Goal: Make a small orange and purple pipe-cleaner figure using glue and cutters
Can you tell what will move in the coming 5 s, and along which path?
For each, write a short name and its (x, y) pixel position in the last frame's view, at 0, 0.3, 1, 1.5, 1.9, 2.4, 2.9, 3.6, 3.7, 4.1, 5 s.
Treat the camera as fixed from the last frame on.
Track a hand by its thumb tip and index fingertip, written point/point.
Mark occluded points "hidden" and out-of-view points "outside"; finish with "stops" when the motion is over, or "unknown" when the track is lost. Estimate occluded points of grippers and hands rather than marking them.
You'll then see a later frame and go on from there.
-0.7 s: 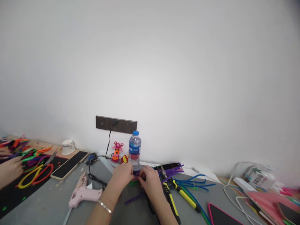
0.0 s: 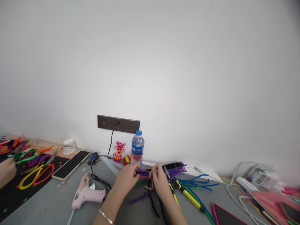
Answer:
bunch of purple pipe cleaners: (162, 173) (162, 172) (162, 173) (163, 172) (163, 174) (163, 173) (162, 172) (164, 171) (164, 172) (154, 171) (139, 168)
left hand: (136, 175)/(140, 169) (140, 179)/(140, 177) (141, 180)/(139, 179) (139, 179)/(138, 178) (137, 178)/(138, 177) (136, 179)/(138, 179) (139, 175)/(140, 178) (149, 177)/(150, 174) (149, 177)/(150, 176) (145, 170)/(146, 171) (121, 163)/(124, 165)
right hand: (152, 167)/(153, 172) (152, 171)/(152, 171) (149, 179)/(144, 177) (149, 176)/(145, 177) (149, 179)/(145, 178) (149, 178)/(145, 178) (149, 176)/(146, 177) (151, 176)/(147, 175) (151, 177)/(147, 175) (156, 174)/(152, 174) (160, 170)/(156, 169)

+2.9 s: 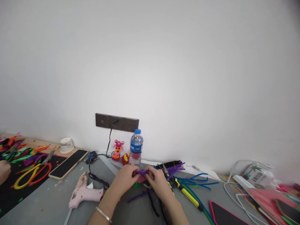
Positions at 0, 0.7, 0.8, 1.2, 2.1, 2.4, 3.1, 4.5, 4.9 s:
bunch of purple pipe cleaners: (161, 171) (163, 171) (163, 171) (153, 171) (138, 167) (123, 163) (140, 153) (163, 167) (154, 168)
left hand: (137, 175)/(139, 177) (148, 176)/(149, 174) (148, 176)/(149, 175) (143, 170)/(144, 170) (120, 163)/(122, 164) (105, 160)/(107, 159) (126, 154)/(126, 153) (153, 182)/(152, 181) (156, 185)/(154, 182)
right hand: (148, 175)/(144, 176) (150, 176)/(146, 174) (150, 176)/(146, 174) (155, 174)/(151, 173) (159, 170)/(155, 168) (158, 167)/(156, 169) (154, 173)/(153, 165) (156, 165)/(151, 170) (153, 165)/(148, 165)

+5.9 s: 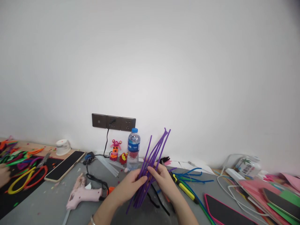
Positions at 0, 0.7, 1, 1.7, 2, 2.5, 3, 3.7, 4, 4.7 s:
bunch of purple pipe cleaners: (150, 166) (150, 162) (149, 165) (152, 161) (139, 155) (136, 152) (148, 164) (151, 172) stops
left hand: (149, 177)/(151, 175) (148, 172)/(148, 176) (147, 170)/(147, 173) (148, 174)/(147, 182) (137, 165)/(135, 172) (135, 162)/(134, 169) (149, 175)/(146, 184) (150, 173)/(151, 186) (149, 173)/(152, 179) (154, 182)/(154, 182)
right hand: (148, 166)/(144, 163) (153, 161)/(152, 165) (154, 160)/(150, 161) (155, 161)/(152, 169) (145, 175)/(139, 173) (143, 178)/(137, 176) (149, 166)/(141, 160) (149, 163)/(142, 161) (150, 162)/(142, 160) (149, 163)/(140, 162)

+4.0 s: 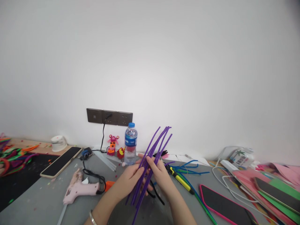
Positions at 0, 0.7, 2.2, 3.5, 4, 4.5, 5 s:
orange pipe-cleaner coil: (109, 185) (109, 185) (109, 185) (109, 185) (112, 186) (113, 188) (114, 190)
single purple pipe cleaner: hidden hidden hidden (138, 181) (136, 184) (139, 183) (144, 167)
bunch of purple pipe cleaners: (148, 167) (146, 167) (158, 156) (146, 161) stops
left hand: (146, 166)/(149, 172) (150, 175)/(151, 175) (139, 166)/(137, 174) (116, 182)/(116, 177) (111, 194)/(117, 186) (128, 178)/(129, 181) (136, 174)/(136, 179)
right hand: (147, 156)/(139, 154) (145, 157)/(137, 157) (165, 149)/(162, 150) (153, 171)/(153, 170) (145, 181)/(140, 182) (147, 181)/(142, 180) (150, 162)/(147, 164)

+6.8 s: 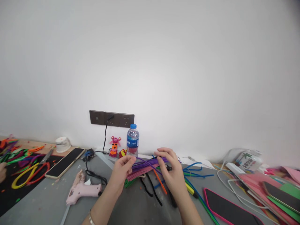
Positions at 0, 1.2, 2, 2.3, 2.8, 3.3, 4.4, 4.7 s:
single purple pipe cleaner: (154, 168) (183, 154) (189, 172) (190, 193) (174, 159) (176, 153) (172, 173) (170, 154)
left hand: (136, 157)/(134, 161) (151, 180)/(145, 184) (139, 159)/(136, 166) (134, 156)/(133, 161) (138, 160)/(139, 167) (146, 186)/(144, 189) (132, 154)/(131, 160) (134, 155)/(137, 158)
right hand: (160, 159)/(155, 157) (155, 161)/(153, 170) (149, 162)/(153, 169) (141, 168)/(146, 176) (151, 163)/(152, 167) (152, 168)/(152, 168) (137, 169)/(142, 175) (155, 157)/(153, 161)

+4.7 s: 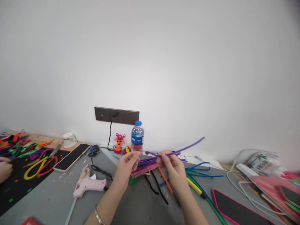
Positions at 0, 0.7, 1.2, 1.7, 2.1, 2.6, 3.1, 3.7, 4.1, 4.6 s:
single purple pipe cleaner: (177, 151) (158, 149) (170, 150) (178, 177) (176, 153) (159, 149) (154, 149) (184, 160) (182, 185) (166, 182)
left hand: (139, 151)/(141, 155) (158, 188)/(155, 189) (153, 169)/(147, 173) (138, 151)/(134, 161) (144, 154)/(148, 162) (161, 187)/(156, 190) (159, 186)/(154, 190) (147, 162)/(143, 170) (140, 152)/(136, 160) (136, 150)/(133, 159)
right hand: (161, 154)/(158, 157) (154, 159)/(156, 170) (157, 156)/(159, 161) (141, 164)/(144, 170) (166, 152)/(164, 159) (155, 162)/(155, 172) (152, 162)/(152, 169) (154, 159)/(157, 166) (145, 164)/(147, 169) (146, 161)/(145, 163)

